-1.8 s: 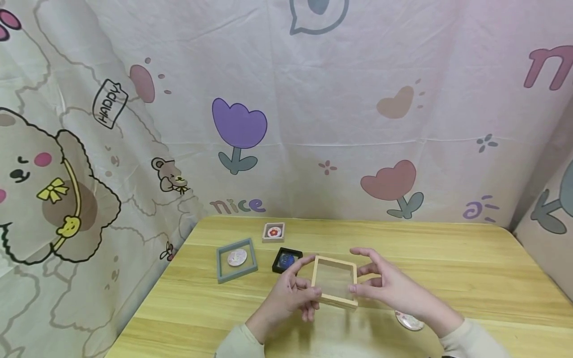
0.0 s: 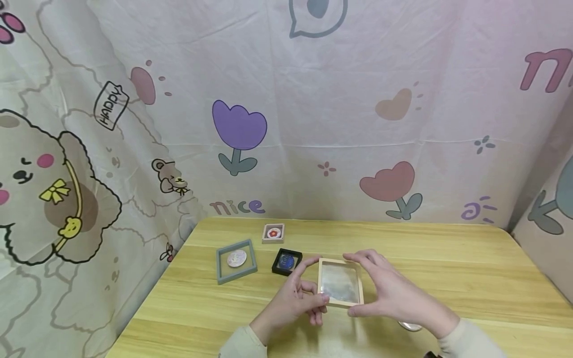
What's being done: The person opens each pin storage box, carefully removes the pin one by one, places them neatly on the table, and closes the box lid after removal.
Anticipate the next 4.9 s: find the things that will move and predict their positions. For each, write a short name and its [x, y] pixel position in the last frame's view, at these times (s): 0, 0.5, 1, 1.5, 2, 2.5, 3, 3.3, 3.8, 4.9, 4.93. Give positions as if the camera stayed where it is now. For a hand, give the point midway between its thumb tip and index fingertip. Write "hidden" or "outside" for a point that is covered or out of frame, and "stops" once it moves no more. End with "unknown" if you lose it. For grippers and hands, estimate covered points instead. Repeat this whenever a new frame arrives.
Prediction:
beige square pin box: [341, 282] [345, 282] [366, 266] [399, 259] [412, 260] stops
left hand: [320, 279] [324, 280] [317, 280] [317, 284] [315, 288] [295, 273] [276, 257] [270, 253] [269, 248] [270, 256] [271, 257]
right hand: [340, 287] [342, 286] [365, 269] [400, 264] [415, 264] [414, 262] [391, 256] [365, 263] [321, 290] [286, 307] [287, 306]

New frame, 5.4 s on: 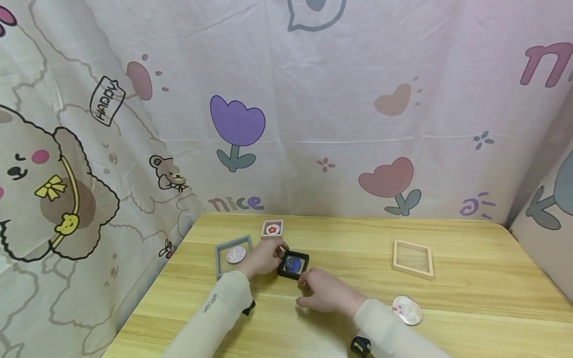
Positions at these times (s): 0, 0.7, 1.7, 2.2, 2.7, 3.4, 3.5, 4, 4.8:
black square pin box: [293, 265] [305, 273] [320, 278] [325, 280] [329, 279] [330, 282] [332, 283] [336, 293] [342, 295]
round dark blue pin: [294, 265] [305, 272] [321, 278] [326, 280] [330, 279] [330, 282] [332, 283] [336, 291] [342, 295]
left hand: [277, 259] [283, 271] [298, 292] [303, 295] [310, 281] [313, 283] [315, 285] [320, 291] [328, 298]
right hand: [294, 299] [314, 297] [320, 284] [325, 288] [328, 286] [328, 287] [330, 288] [327, 295] [341, 304]

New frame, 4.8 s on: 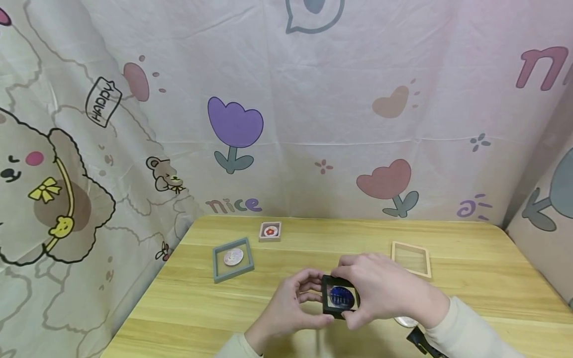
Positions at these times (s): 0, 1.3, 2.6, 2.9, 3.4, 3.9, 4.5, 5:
black square pin box: [340, 297] [340, 294] [338, 288] [338, 284] [336, 279] [334, 277] stops
round dark blue pin: [341, 297] [338, 292] [336, 291] [336, 292] [335, 290] [333, 288] stops
left hand: [326, 301] [323, 295] [321, 293] [321, 294] [320, 292] stops
right hand: [340, 306] [330, 293] [330, 268] [333, 261] [335, 255] [342, 251] [344, 276] [329, 287]

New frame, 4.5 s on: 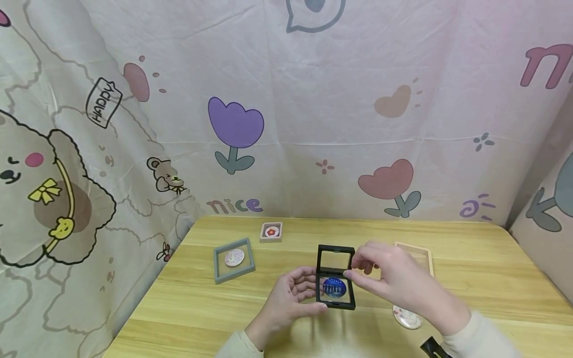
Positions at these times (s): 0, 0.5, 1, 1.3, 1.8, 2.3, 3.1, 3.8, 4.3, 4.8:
black square pin box: [335, 276] [334, 275] [335, 275] [336, 277] [336, 277] [335, 276] [317, 260] stops
round dark blue pin: [334, 287] [333, 286] [334, 288] [335, 289] [335, 289] [336, 289] [365, 284] [375, 297] [374, 306] [373, 308]
left hand: [319, 292] [319, 291] [319, 291] [319, 292] [319, 293] [319, 292] [303, 275] stops
right hand: [346, 278] [331, 289] [324, 293] [323, 293] [324, 295] [324, 294] [352, 289] [364, 306] [365, 316] [366, 317]

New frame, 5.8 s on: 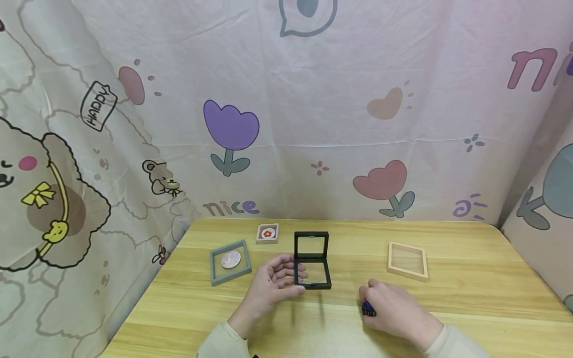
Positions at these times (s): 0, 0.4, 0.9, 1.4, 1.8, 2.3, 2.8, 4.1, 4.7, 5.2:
black square pin box: [312, 261] [312, 260] [316, 264] [324, 272] [328, 277] [330, 279] [331, 279] [329, 280] [325, 276] [327, 271]
left hand: [297, 276] [297, 276] [301, 280] [309, 288] [312, 292] [315, 294] [315, 293] [312, 283] [309, 280] [311, 273]
right hand: [362, 316] [360, 317] [356, 289] [348, 257] [344, 254] [339, 258] [337, 259] [333, 279] [329, 279] [330, 275]

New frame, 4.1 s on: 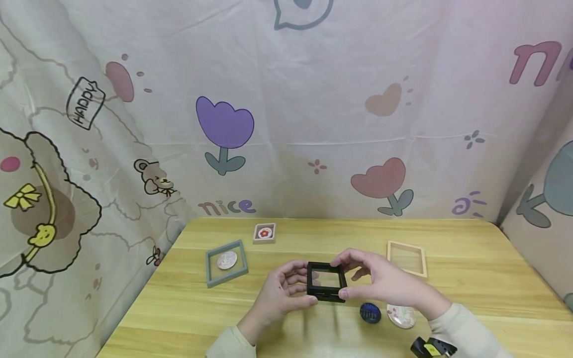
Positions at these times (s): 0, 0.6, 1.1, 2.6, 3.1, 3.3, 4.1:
black square pin box: [327, 281] [323, 278] [325, 273] [324, 273] [328, 276] [331, 278] [340, 269]

